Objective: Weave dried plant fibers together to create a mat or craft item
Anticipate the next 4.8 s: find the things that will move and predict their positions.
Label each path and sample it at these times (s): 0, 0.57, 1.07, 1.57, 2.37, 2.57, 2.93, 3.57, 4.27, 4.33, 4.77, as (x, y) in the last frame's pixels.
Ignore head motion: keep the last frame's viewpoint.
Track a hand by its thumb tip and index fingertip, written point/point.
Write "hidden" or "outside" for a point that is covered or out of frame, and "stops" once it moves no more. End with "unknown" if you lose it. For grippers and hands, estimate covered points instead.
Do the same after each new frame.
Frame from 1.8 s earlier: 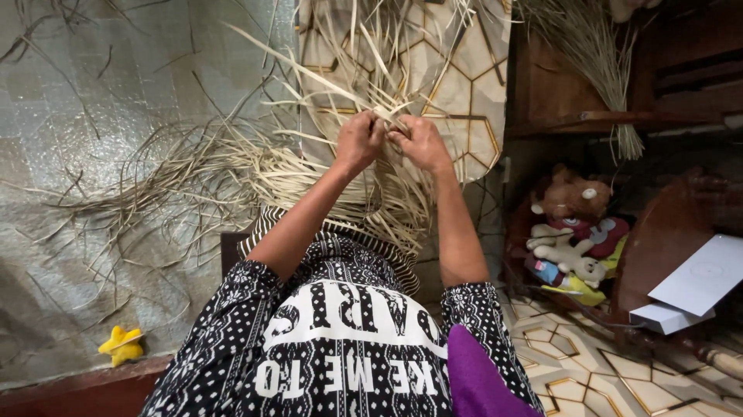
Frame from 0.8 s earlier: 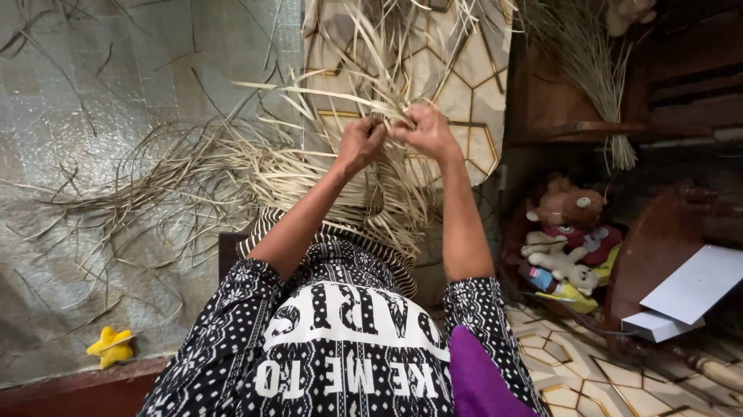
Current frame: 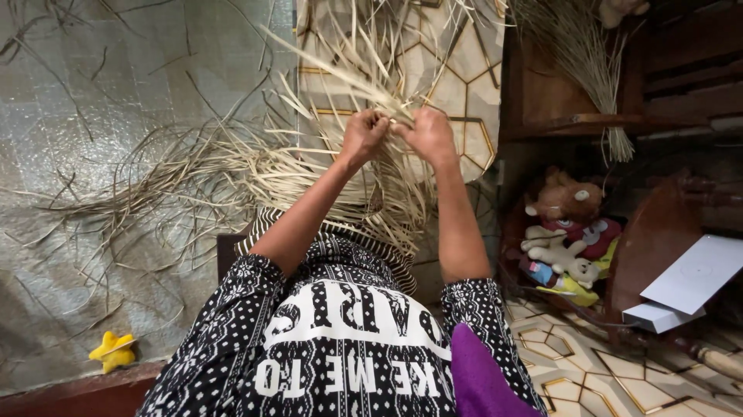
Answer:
left hand: (387, 123)/(388, 129) (389, 130)/(382, 136) (388, 124)/(381, 133) (391, 118)/(389, 129) (386, 121)/(388, 127) (386, 118)/(386, 123) (387, 118)/(384, 126) (385, 127)/(382, 131) (400, 117)/(394, 122) stops
right hand: (391, 134)/(410, 136) (379, 116)/(382, 103) (384, 113)/(392, 114) (387, 131)/(395, 123) (394, 127)/(401, 118) (392, 127)/(401, 122) (399, 129)/(402, 127) (403, 112)/(399, 101) (407, 105)/(403, 105) stops

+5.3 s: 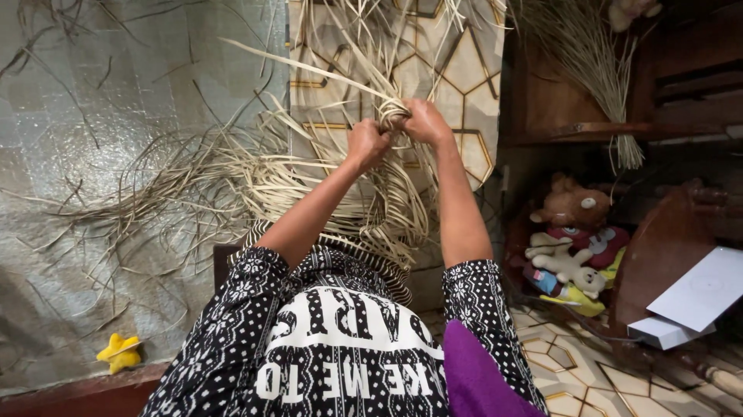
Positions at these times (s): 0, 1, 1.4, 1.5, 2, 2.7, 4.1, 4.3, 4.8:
left hand: (395, 138)/(390, 141) (395, 132)/(392, 138) (397, 132)/(392, 137) (399, 131)/(393, 138) (399, 127)/(387, 138) (390, 127)/(387, 135) (399, 129)/(394, 130) (398, 127)/(393, 128) (397, 122)/(398, 125)
right hand: (397, 124)/(396, 119) (397, 139)/(409, 141) (400, 133)/(404, 131) (397, 130)/(398, 126) (405, 126)/(401, 113) (392, 138)/(398, 133) (410, 115)/(403, 111) (407, 116)/(395, 108) (398, 127)/(402, 121)

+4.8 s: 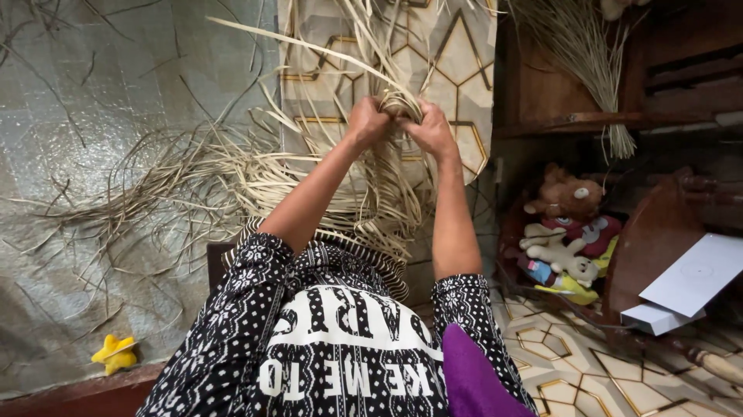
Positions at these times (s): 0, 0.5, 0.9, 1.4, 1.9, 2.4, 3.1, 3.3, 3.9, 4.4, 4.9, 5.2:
partly woven dried fiber mat: (376, 174) (373, 172) (373, 172) (375, 172) (373, 173) (373, 179) (374, 176) (370, 178) (367, 178) (364, 163) (361, 166) (367, 175)
left hand: (392, 115)/(393, 119) (387, 115)/(392, 111) (401, 112)/(396, 117) (393, 113)/(390, 117) (395, 111)/(396, 107) (403, 119)/(401, 115) (393, 122)/(397, 111) (393, 123)/(399, 112) (389, 119)/(397, 107) (341, 39)/(351, 42) (339, 119)/(339, 108) (350, 153)/(352, 151)
right hand: (393, 120)/(397, 114) (398, 125)/(404, 125) (401, 106)/(400, 97) (421, 107)/(413, 100) (401, 122)/(410, 126) (373, 127)/(397, 131) (414, 174)/(440, 173) (374, 159)/(412, 127) (356, 152)/(391, 128) (349, 155)/(380, 126) (358, 148)/(381, 128) (371, 147)/(386, 130)

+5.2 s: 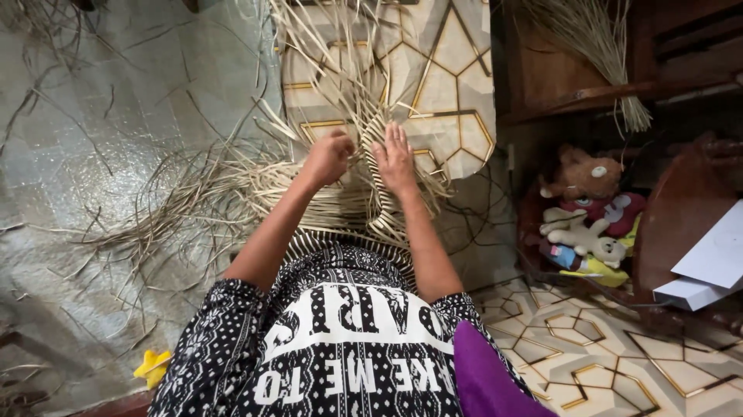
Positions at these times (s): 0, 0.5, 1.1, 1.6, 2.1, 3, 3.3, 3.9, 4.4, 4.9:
partly woven dried fiber mat: (371, 171) (370, 175) (359, 171) (362, 182) (363, 182) (363, 183) stops
left hand: (353, 152)/(355, 151) (376, 128)/(366, 133) (358, 104)/(353, 92) (376, 189)/(374, 133) (362, 196)/(375, 133) unknown
right hand: (373, 144)/(386, 126) (375, 166)/(400, 134) (352, 178)/(370, 142) (381, 175)/(382, 144) (399, 201)/(378, 154) (398, 198)/(378, 155) (398, 197)/(378, 155) (390, 200)/(377, 157) (357, 199)/(374, 168) (358, 200)/(374, 168)

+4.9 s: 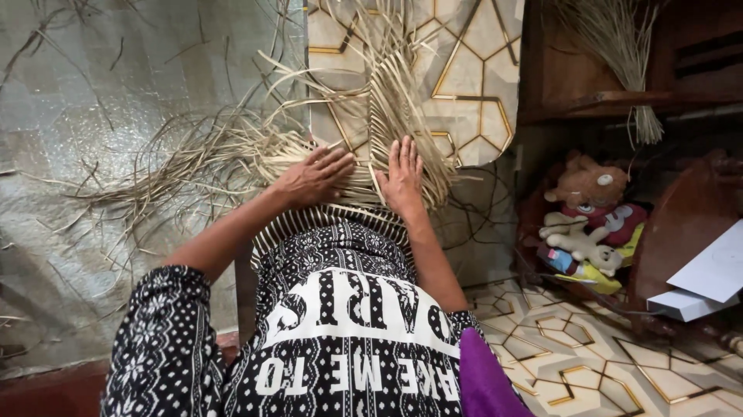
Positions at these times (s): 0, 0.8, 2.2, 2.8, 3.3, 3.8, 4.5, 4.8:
partly woven dried fiber mat: (377, 158) (376, 159) (378, 156) (377, 154) (377, 152) (385, 148) (379, 144) (379, 141)
left hand: (343, 194)/(357, 163) (334, 191)/(345, 179) (310, 145)/(363, 101) (369, 137)/(387, 145) (366, 134)/(389, 142) (371, 73)/(372, 76) (386, 86)/(377, 97) (371, 89)/(368, 94)
right hand: (375, 173)/(395, 142) (374, 174)/(396, 141) (376, 170)/(399, 139) (374, 171)/(397, 142) (374, 171)/(397, 141) (415, 120)/(436, 101) (383, 121)/(404, 94) (398, 126)/(403, 116)

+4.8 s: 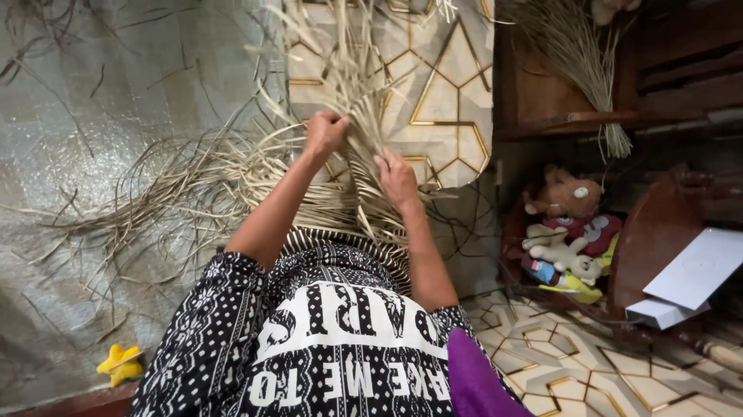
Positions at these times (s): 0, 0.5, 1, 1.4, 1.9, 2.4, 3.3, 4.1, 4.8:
left hand: (350, 122)/(348, 126) (349, 123)/(343, 126) (349, 121)/(342, 125) (350, 122)/(344, 128) (350, 123)/(344, 128) (362, 134)/(363, 132) (395, 214)/(425, 184) (407, 210)/(429, 186) (317, 224)/(316, 217)
right hand: (377, 158)/(382, 147) (466, 166)/(505, 162) (435, 151)/(479, 156) (435, 145)/(476, 150) (439, 145)/(478, 154) (439, 147)/(476, 155) (439, 146)/(476, 153) (446, 147)/(478, 152) (345, 194)/(364, 151)

